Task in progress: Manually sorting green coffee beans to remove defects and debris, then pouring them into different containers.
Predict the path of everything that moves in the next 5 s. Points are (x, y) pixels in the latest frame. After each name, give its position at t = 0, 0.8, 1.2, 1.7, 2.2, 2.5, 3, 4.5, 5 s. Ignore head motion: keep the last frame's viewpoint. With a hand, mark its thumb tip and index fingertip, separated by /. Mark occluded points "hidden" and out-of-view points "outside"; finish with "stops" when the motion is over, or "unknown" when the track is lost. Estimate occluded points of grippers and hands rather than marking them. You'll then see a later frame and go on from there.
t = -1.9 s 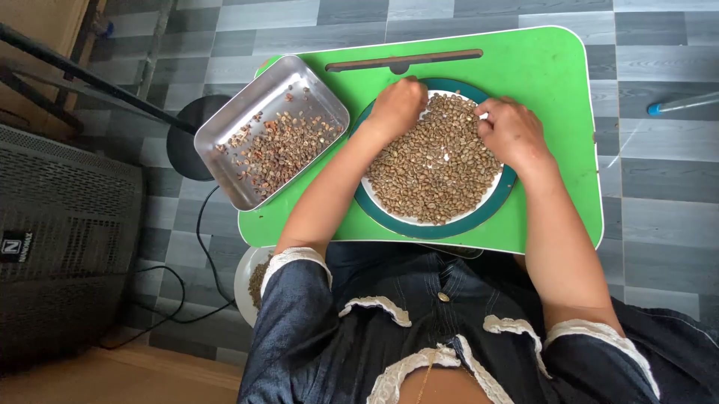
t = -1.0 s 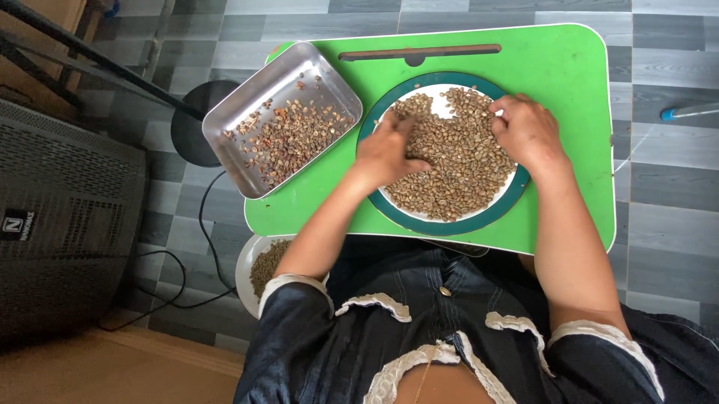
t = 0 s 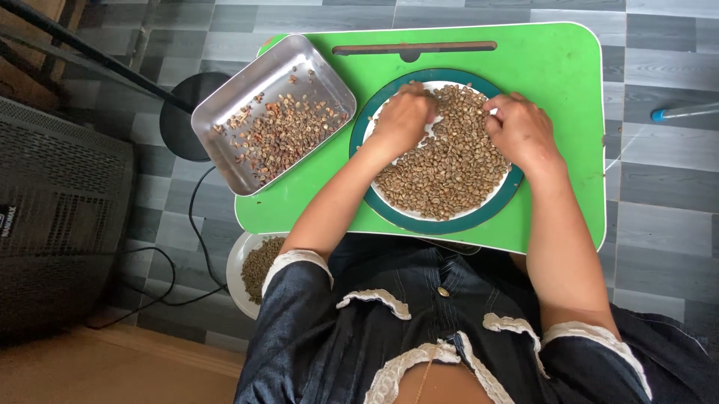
left hand: (423, 120)/(431, 121) (435, 119)/(446, 121) (441, 121)/(448, 122) (452, 131)/(445, 138) (389, 89)/(395, 85) (391, 97)/(399, 90) (394, 99)/(400, 88) (403, 180)/(381, 144) (367, 108)/(377, 95)
right hand: (492, 123)/(487, 113) (492, 121)/(487, 112) (488, 124)/(484, 114) (493, 121)/(488, 112) (486, 120)/(485, 115) (472, 115)/(464, 107) (460, 101)/(441, 98) (496, 179)/(520, 141) (536, 126)/(555, 100)

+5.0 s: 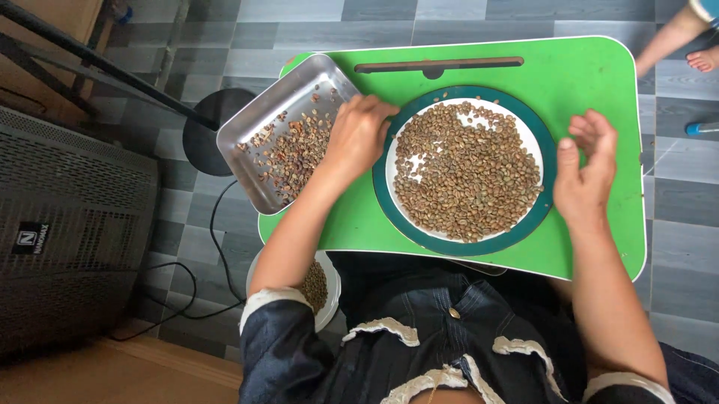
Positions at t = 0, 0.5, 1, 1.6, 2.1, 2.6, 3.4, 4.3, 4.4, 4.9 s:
left hand: (384, 125)/(394, 112) (419, 97)/(425, 93) (273, 144)/(272, 145) (378, 185)/(384, 180) (389, 181)/(391, 175) (360, 175)/(365, 169) (403, 164)/(417, 162) (405, 182)/(412, 154) (424, 199)/(430, 188) (462, 196)/(461, 196)
right hand: (566, 141)/(587, 113) (549, 143)/(572, 118) (544, 147)/(567, 118) (534, 154)/(555, 122) (528, 156)/(547, 124) (525, 157)/(542, 126) stops

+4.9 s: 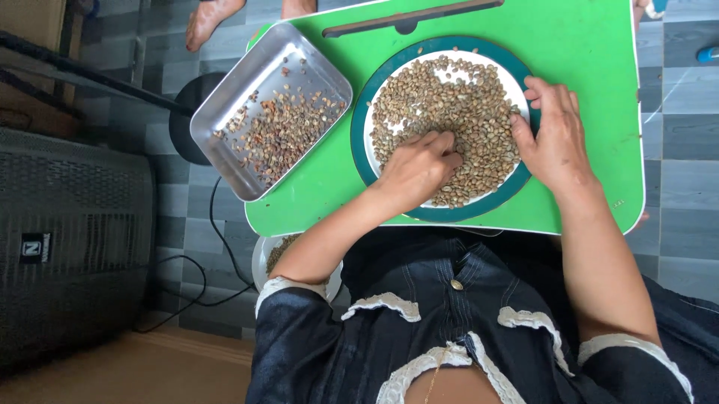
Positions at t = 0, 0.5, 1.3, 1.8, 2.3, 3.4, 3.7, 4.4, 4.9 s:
left hand: (449, 165)/(449, 165) (452, 169)/(459, 161) (273, 135)/(259, 115) (457, 182)/(461, 157) (437, 154)/(450, 154) (447, 154)/(448, 156) (456, 166)/(453, 166) (378, 129)/(385, 131) (340, 138)/(341, 131)
right hand: (519, 119)/(529, 83) (518, 119)/(528, 83) (519, 119)/(528, 84) (520, 118)/(528, 83) (520, 117)/(527, 83) (520, 119)/(526, 83) (520, 118)/(527, 83) (520, 120)/(527, 86) (509, 194)/(514, 144)

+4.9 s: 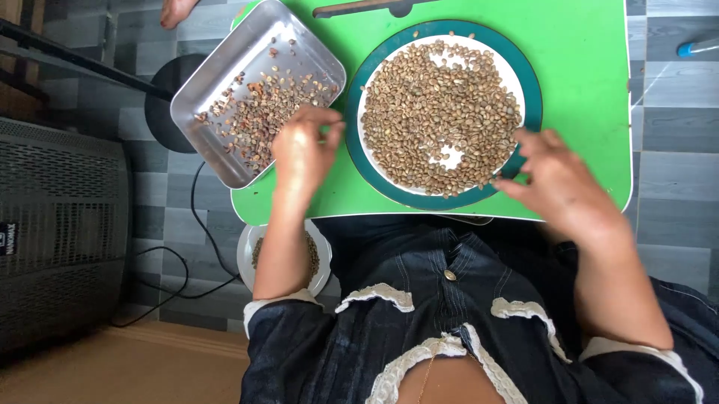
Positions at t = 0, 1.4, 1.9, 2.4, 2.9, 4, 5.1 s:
left hand: (335, 130)/(336, 123) (473, 205)/(469, 166) (411, 104)/(409, 104) (432, 110)/(439, 101) (422, 159)/(429, 150) (433, 139)/(428, 145) (338, 129)/(344, 125)
right hand: (506, 189)/(512, 139) (529, 124)/(525, 113) (541, 118)/(536, 109) (531, 123)/(522, 114) (524, 120)/(513, 117) (519, 126)/(508, 124) (518, 127)/(508, 124)

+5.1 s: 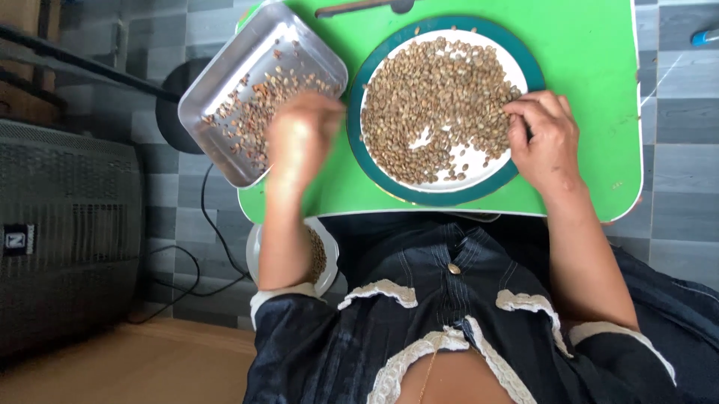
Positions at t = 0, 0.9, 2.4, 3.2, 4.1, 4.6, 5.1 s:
left hand: (332, 121)/(338, 118) (407, 159)/(415, 155) (432, 135)/(440, 122) (401, 127)/(402, 111) (360, 132)/(366, 127) stops
right hand: (514, 116)/(505, 113) (513, 115)/(505, 113) (515, 120)/(506, 111) (514, 116)/(505, 112) (474, 111)/(455, 88) (466, 128)/(456, 119) (470, 112)/(441, 113)

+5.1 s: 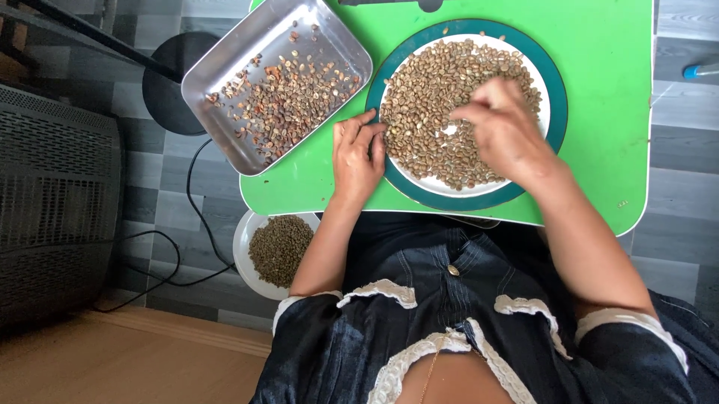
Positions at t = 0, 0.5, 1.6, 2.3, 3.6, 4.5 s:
right hand: (486, 119)/(456, 117) (493, 123)/(472, 131) (480, 95)/(456, 89) (450, 108)/(443, 108) (453, 109)/(452, 105) (453, 109)/(438, 113)

